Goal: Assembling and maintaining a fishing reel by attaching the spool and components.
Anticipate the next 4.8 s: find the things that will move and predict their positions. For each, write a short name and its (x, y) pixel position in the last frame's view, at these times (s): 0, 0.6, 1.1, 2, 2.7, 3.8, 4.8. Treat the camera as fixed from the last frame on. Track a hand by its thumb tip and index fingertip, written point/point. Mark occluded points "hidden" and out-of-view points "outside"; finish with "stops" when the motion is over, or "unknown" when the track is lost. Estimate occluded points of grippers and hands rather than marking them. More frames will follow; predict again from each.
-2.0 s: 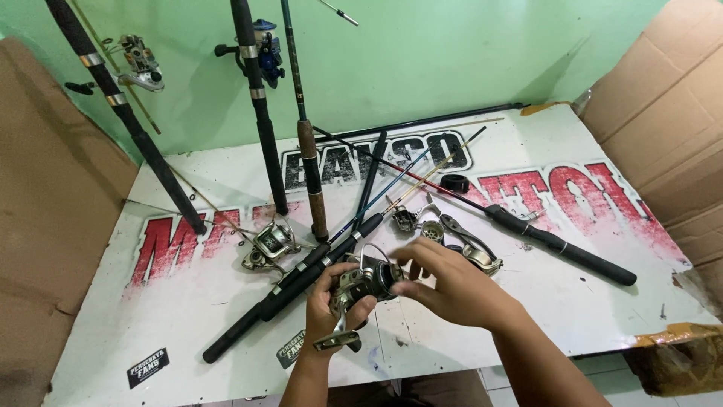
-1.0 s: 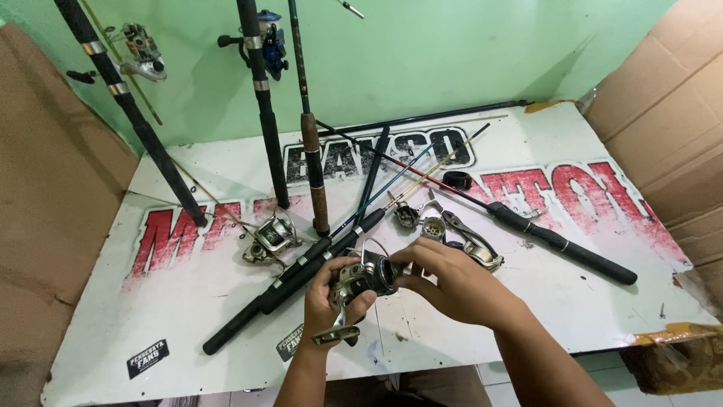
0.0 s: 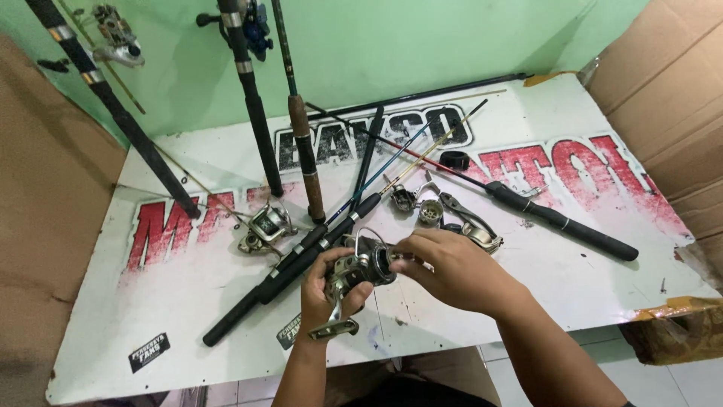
silver and black spinning reel: (360, 269) (359, 270) (359, 269) (359, 268) (359, 267) (354, 239) (366, 246)
left hand: (370, 283)/(353, 252) (367, 290)/(351, 254) (368, 289)/(352, 252) (367, 289)/(353, 253) (366, 283)/(350, 255) (357, 260)/(350, 243) (356, 270)/(359, 238)
right hand: (396, 268)/(400, 255) (394, 271)/(398, 253) (394, 271)/(398, 257) (394, 267)/(398, 255) (389, 269)/(396, 253) (369, 269)/(374, 243) (373, 268)/(387, 214)

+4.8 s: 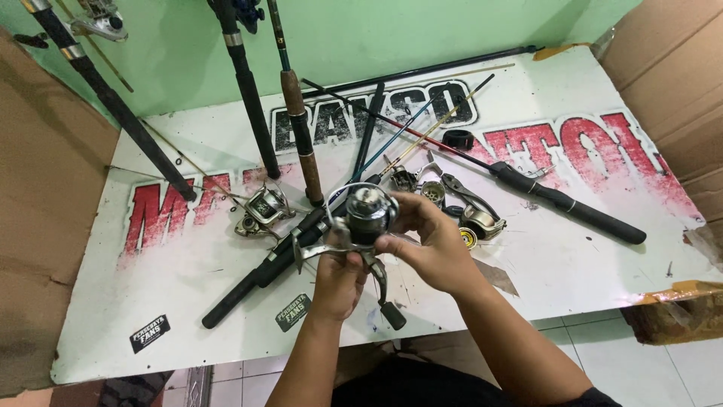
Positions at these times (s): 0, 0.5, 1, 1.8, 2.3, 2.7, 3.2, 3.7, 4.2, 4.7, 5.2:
silver and black spinning reel: (364, 226) (359, 225) (359, 228) (358, 257) (362, 254) stops
left hand: (353, 251)/(357, 218) (356, 250)/(337, 203) (354, 262)/(356, 203) (381, 288)/(359, 227) (383, 290)/(361, 226) (343, 251)/(361, 236) (349, 252)/(364, 242) (345, 251)/(363, 249) (347, 249)/(360, 242) stops
right hand: (370, 249)/(385, 193) (379, 260)/(379, 259) (371, 246)/(380, 203) (395, 251)/(391, 239) (395, 241)/(395, 230) (391, 249)/(389, 229) (381, 251)/(384, 232) (391, 264)/(379, 249) (383, 262)/(381, 231) (390, 263)/(375, 231) (396, 258)/(388, 247)

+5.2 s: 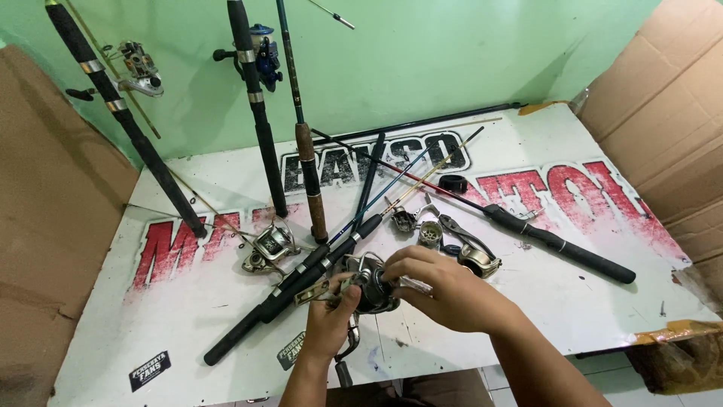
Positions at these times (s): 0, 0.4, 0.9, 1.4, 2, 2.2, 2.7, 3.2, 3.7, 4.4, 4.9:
right hand: (397, 295)/(389, 284) (390, 290)/(385, 268) (392, 300)/(380, 271) (399, 295)/(388, 285) (396, 295)/(382, 268) (400, 296)/(391, 286) (400, 295)/(389, 283) (396, 297)/(389, 281) (393, 297)/(386, 279) stops

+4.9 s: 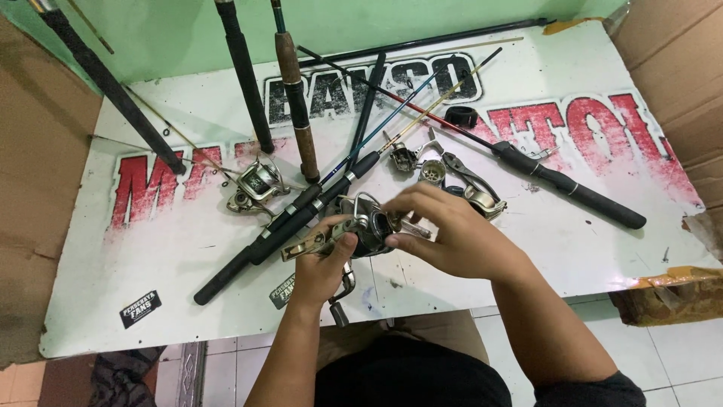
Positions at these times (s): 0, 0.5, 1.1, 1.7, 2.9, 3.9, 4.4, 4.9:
right hand: (394, 239)/(388, 214) (397, 242)/(386, 213) (391, 240)/(385, 217) (390, 243)/(388, 219) (395, 238)/(390, 206) (393, 240)/(411, 236) (391, 246)/(415, 247) (391, 243)/(402, 232)

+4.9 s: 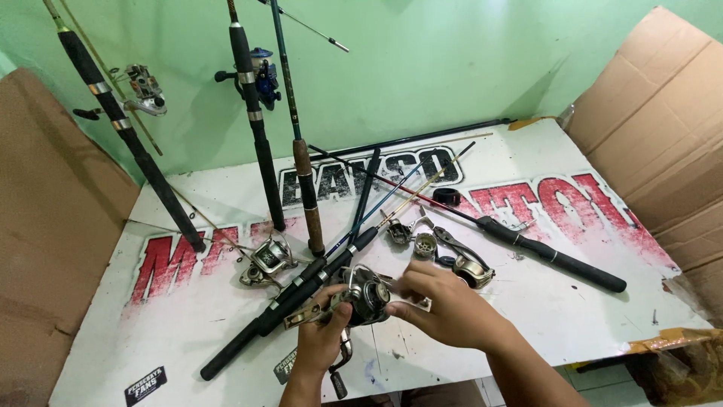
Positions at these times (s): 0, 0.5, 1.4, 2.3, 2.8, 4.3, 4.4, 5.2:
silver and black spinning reel: (358, 300) (362, 301) (361, 293) (353, 289) (353, 285) (361, 294) stops
left hand: (345, 304)/(355, 293) (353, 308)/(359, 294) (347, 304)/(356, 286) (360, 309)/(355, 296) (358, 310)/(354, 295) stops
right hand: (388, 309)/(398, 300) (389, 308)/(383, 288) (383, 296)/(382, 275) (389, 309)/(397, 312) (379, 325)/(381, 319) (380, 310)/(382, 289) (378, 302)/(390, 250) (378, 305)/(384, 254)

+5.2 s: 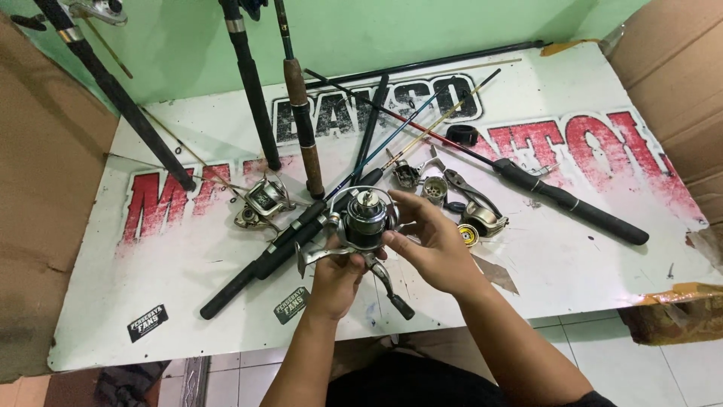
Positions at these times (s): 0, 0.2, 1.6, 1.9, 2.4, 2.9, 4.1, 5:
silver and black spinning reel: (363, 226) (353, 217) (364, 225) (370, 231) (353, 214) (368, 225) (356, 217) (365, 222)
right hand: (380, 242)/(388, 188) (386, 257)/(385, 230) (382, 240)/(396, 176) (383, 252)/(378, 201) (385, 258)/(379, 246) (392, 240)/(383, 205) (392, 266)/(396, 275) (388, 231)/(387, 211)

